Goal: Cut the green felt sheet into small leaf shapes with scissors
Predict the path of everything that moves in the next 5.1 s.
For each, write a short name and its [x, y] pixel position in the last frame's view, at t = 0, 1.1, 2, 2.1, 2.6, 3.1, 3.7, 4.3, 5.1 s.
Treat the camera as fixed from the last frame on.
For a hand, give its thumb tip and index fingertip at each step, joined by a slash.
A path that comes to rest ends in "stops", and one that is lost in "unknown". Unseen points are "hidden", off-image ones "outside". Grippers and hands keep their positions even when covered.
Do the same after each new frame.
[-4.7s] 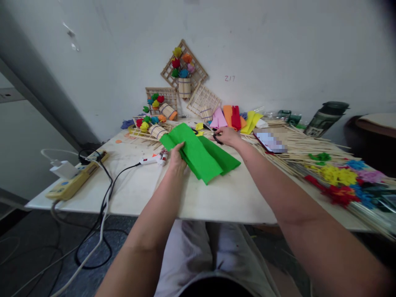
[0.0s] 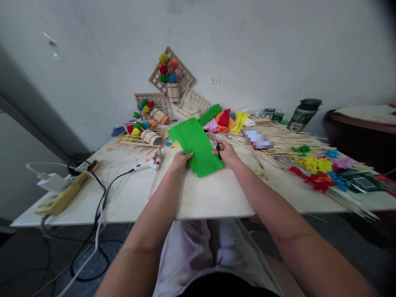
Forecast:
green felt sheet: [196, 146] [195, 146] [196, 145] [196, 145] [198, 146] [198, 145] [197, 142] [193, 143] [188, 142]
right hand: [212, 152]/[215, 144] [210, 152]/[214, 144] [210, 151]/[214, 144] [210, 151]/[214, 143] [210, 151]/[214, 143] [210, 150]/[214, 143] [209, 150]/[213, 143] [213, 146]/[215, 138] [215, 145]/[219, 137]

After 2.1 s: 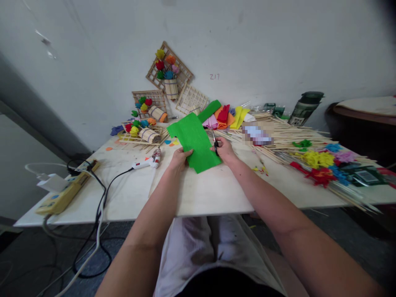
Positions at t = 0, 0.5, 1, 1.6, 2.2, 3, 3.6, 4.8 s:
green felt sheet: [195, 142] [197, 143] [196, 142] [196, 139] [191, 141] [186, 140] [185, 138] [168, 136]
black-handled scissors: [215, 142] [215, 141] [215, 141] [215, 140] [217, 138] [220, 136] [219, 135] [198, 156]
left hand: [197, 150]/[194, 147] [198, 152]/[195, 148] [198, 151]/[195, 148] [196, 150]/[194, 147] [198, 155]/[197, 149] [197, 151]/[193, 143] [196, 148]/[192, 143] [180, 140]/[177, 138]
right hand: [209, 148]/[213, 140] [209, 148]/[213, 140] [209, 147]/[213, 140] [209, 147]/[212, 140] [212, 143]/[214, 135] [214, 142]/[218, 133] [212, 139]/[216, 131] [194, 159]/[197, 163]

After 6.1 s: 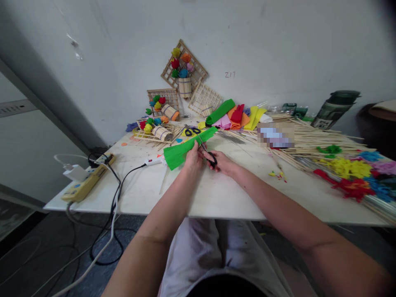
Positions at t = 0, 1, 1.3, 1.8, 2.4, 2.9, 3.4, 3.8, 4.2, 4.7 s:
left hand: [196, 140]/[201, 142] [189, 141]/[192, 138] [190, 139]/[193, 136] [194, 140]/[197, 137] [191, 140]/[193, 138] stops
right hand: [201, 153]/[207, 159] [202, 157]/[210, 159] [204, 157]/[211, 159] [205, 152]/[212, 157] [206, 154]/[212, 159] [207, 153]/[211, 157] [208, 152]/[214, 157] [208, 153]/[213, 157] [208, 155]/[213, 159] [210, 155]/[217, 159]

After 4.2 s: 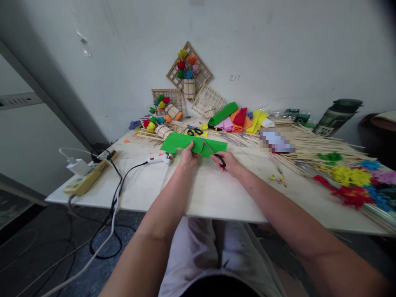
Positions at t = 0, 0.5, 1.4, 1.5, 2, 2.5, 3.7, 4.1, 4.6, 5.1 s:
black-handled scissors: [215, 154] [216, 155] [217, 154] [218, 154] [217, 157] [223, 156] [224, 155] [225, 157] [223, 155] [222, 154]
left hand: [193, 142]/[192, 138] [194, 142]/[193, 140] [197, 143]/[196, 140] [196, 143]/[196, 140] [198, 143]/[196, 139] [198, 143]/[198, 139] [207, 148]/[202, 146] stops
right hand: [209, 156]/[214, 160] [212, 156]/[218, 160] [212, 155]/[217, 160] [212, 156]/[217, 160] [210, 161]/[212, 153] [216, 158]/[219, 162] stops

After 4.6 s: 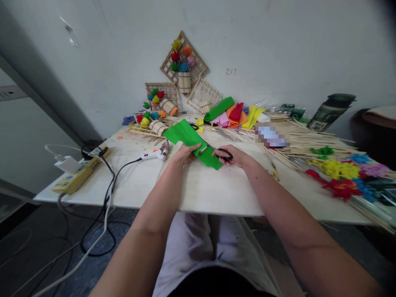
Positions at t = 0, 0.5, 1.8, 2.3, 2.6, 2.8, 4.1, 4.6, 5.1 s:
green felt sheet: [192, 141] [192, 142] [196, 143] [196, 144] [199, 145] [200, 146] [203, 142] [201, 148] [201, 149]
left hand: [204, 145]/[200, 142] [203, 143]/[198, 141] [202, 141]/[199, 138] [198, 138]/[196, 137] [201, 140]/[198, 138] [202, 140]/[199, 138] [176, 127]/[177, 134] [196, 137]/[192, 135] [197, 139]/[193, 135]

